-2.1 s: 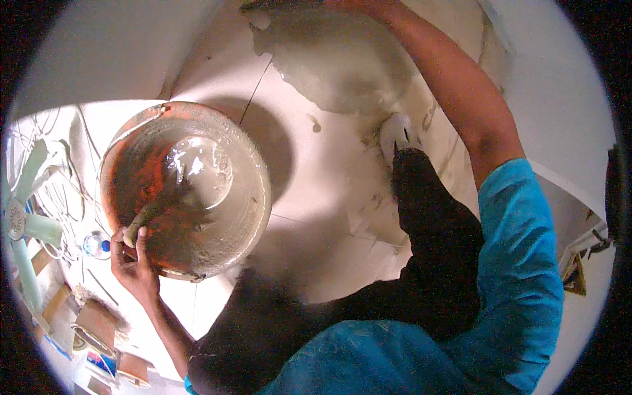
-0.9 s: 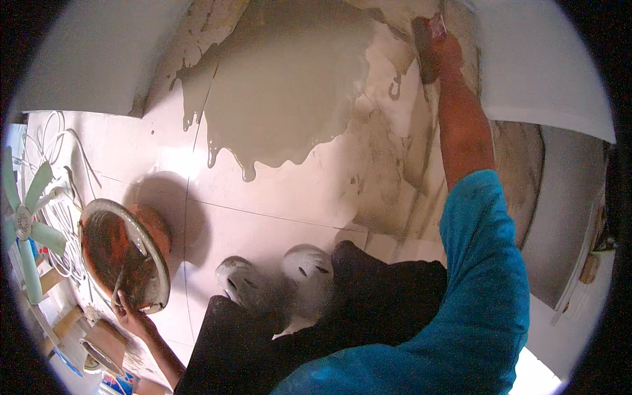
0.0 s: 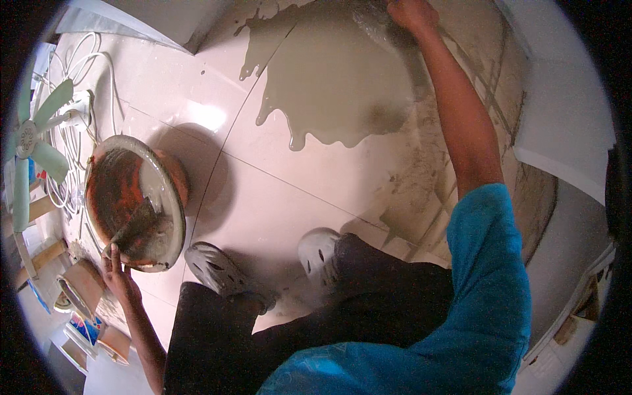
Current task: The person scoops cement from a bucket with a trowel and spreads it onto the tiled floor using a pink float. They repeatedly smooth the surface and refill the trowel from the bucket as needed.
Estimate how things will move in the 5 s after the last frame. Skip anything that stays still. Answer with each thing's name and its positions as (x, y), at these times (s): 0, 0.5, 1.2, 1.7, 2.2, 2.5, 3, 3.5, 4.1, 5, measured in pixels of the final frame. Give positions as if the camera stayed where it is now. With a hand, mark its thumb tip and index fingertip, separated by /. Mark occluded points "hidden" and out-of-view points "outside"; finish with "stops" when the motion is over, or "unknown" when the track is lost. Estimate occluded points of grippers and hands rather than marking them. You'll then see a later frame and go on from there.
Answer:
pink float: (380, 20) (429, 15) (352, 10) (305, 24) (255, 47) (228, 62) (334, 3) (449, 59) (432, 60) (433, 119)
right hand: outside outside outside outside (292, 26)/(273, 27) (264, 38)/(244, 40) (360, 4)/outside (451, 52)/(458, 44) (436, 61)/(442, 52) (443, 125)/(449, 117)

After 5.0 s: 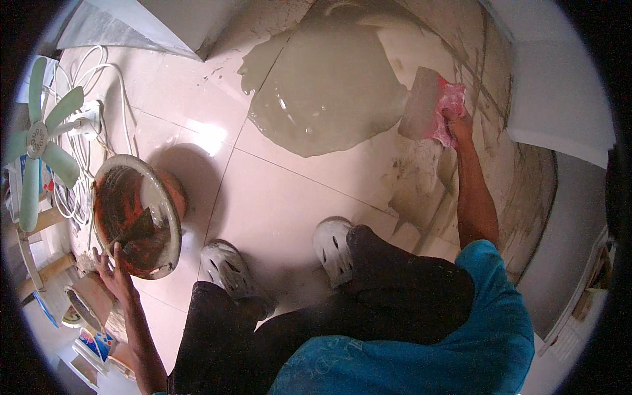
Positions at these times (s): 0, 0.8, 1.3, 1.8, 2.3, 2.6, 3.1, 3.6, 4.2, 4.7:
pink float: (433, 107) (398, 87) (385, 70) (377, 44) (367, 23) (365, 19) (365, 11) (435, 34) (375, 22) (369, 1)
right hand: (444, 110)/(448, 103) (405, 87)/(411, 81) (390, 71)/(399, 69) (383, 37)/(392, 41) (376, 15)/(387, 19) (383, 12)/(393, 14) (374, 5)/(381, 3) (431, 14)/(439, 23) (375, 8)/(385, 11) outside

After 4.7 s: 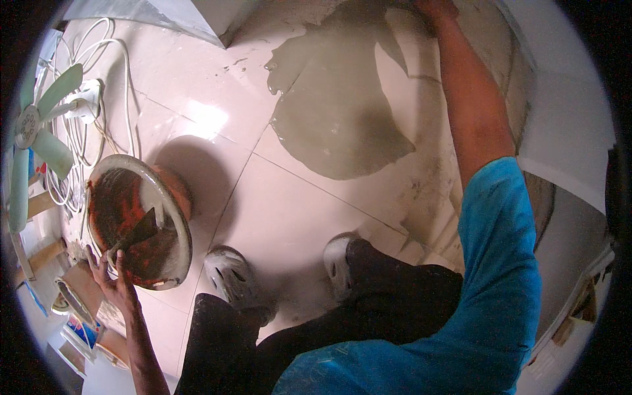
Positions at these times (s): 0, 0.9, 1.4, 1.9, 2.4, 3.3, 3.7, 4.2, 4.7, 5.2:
pink float: (413, 12) (361, 19) (261, 65) (424, 49) (417, 30) (313, 82) (332, 89) (373, 88) (417, 191) (389, 164)
right hand: outside outside (298, 43)/(281, 45) (429, 54)/(432, 36) (425, 37)/(427, 28) (362, 62)/(344, 59) (372, 88)/(338, 84) (419, 93)/(402, 81) (435, 214)/(420, 208) (405, 184)/(389, 171)

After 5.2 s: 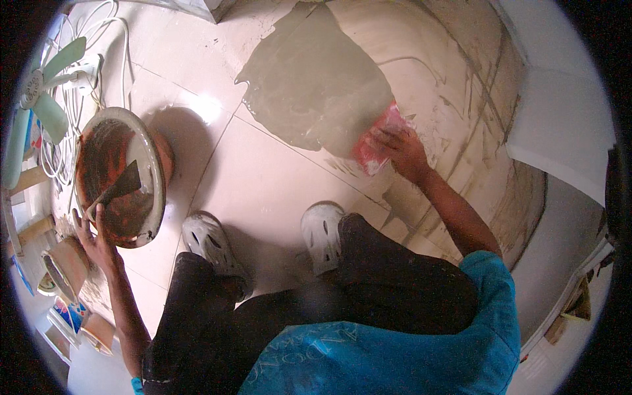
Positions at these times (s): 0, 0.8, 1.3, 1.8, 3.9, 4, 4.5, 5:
cement-covered trowel: (120, 186) (121, 188) (121, 188) (119, 193) (115, 200) (117, 197) (116, 199) (115, 202)
pink float: (369, 134) (368, 78) (365, 68) (367, 12) outside (402, 10) (442, 56) outside
left hand: (102, 213)/(92, 205) (98, 214)/(90, 207) (99, 215)/(89, 208) (102, 217)/(95, 210) (94, 226)/(87, 219) (93, 225)/(89, 218) (92, 230)/(92, 224) (92, 233)/(92, 226)
right hand: (386, 155)/(369, 140) (388, 91)/(369, 80) (387, 77)/(364, 67) (394, 15)/(382, 5) outside (425, 10)/(418, 2) (453, 63)/(450, 52) (405, 2)/outside

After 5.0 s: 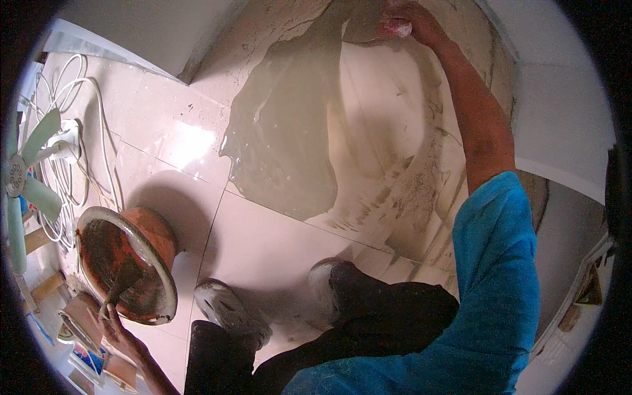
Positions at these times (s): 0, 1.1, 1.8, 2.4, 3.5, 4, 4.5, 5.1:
orange cement bucket: (127, 264) (127, 263) (129, 262) (129, 256) (128, 252) stops
pink float: (377, 20) (375, 5) (363, 10) (254, 71) (215, 179) (359, 31) (259, 105) (395, 70)
right hand: (389, 25)/(386, 20) outside outside (287, 60)/(278, 58) (246, 144)/(230, 148) (355, 24)/(355, 11) (300, 107)/(295, 98) (409, 63)/(410, 48)

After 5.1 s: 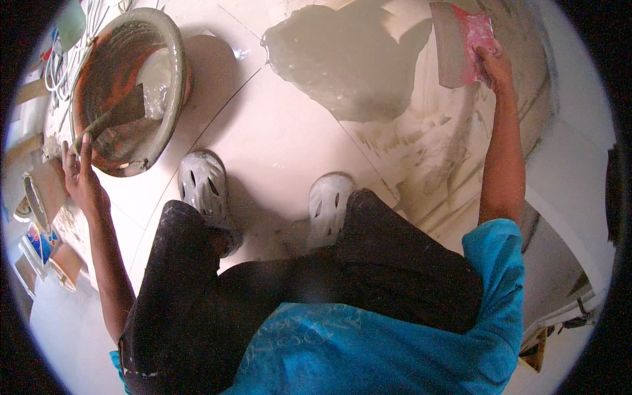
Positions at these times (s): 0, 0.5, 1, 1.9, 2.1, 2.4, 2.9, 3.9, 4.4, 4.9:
cement-covered trowel: (120, 111) (122, 108) (120, 112) (118, 112) (119, 112) (119, 115) (115, 123) (111, 112) (115, 108) (115, 101)
pink float: (462, 45) (409, 33) (362, 30) (348, 19) (323, 22) (339, 10) (234, 17) (345, 11) (251, 143) (284, 103)
left hand: (90, 143)/(83, 136) (89, 141)/(84, 135) (88, 144)/(83, 136) (86, 143)/(78, 138) (87, 144)/(80, 137) (88, 147)/(82, 141) (84, 155)/(81, 147) (72, 145)/(74, 123) (80, 128)/(78, 115) (79, 114)/(81, 105)
right hand: (477, 46)/(481, 38) (430, 26)/(432, 13) (387, 18)/outside outside outside outside outside (375, 2)/outside (291, 165)/(274, 141) (296, 112)/(303, 89)

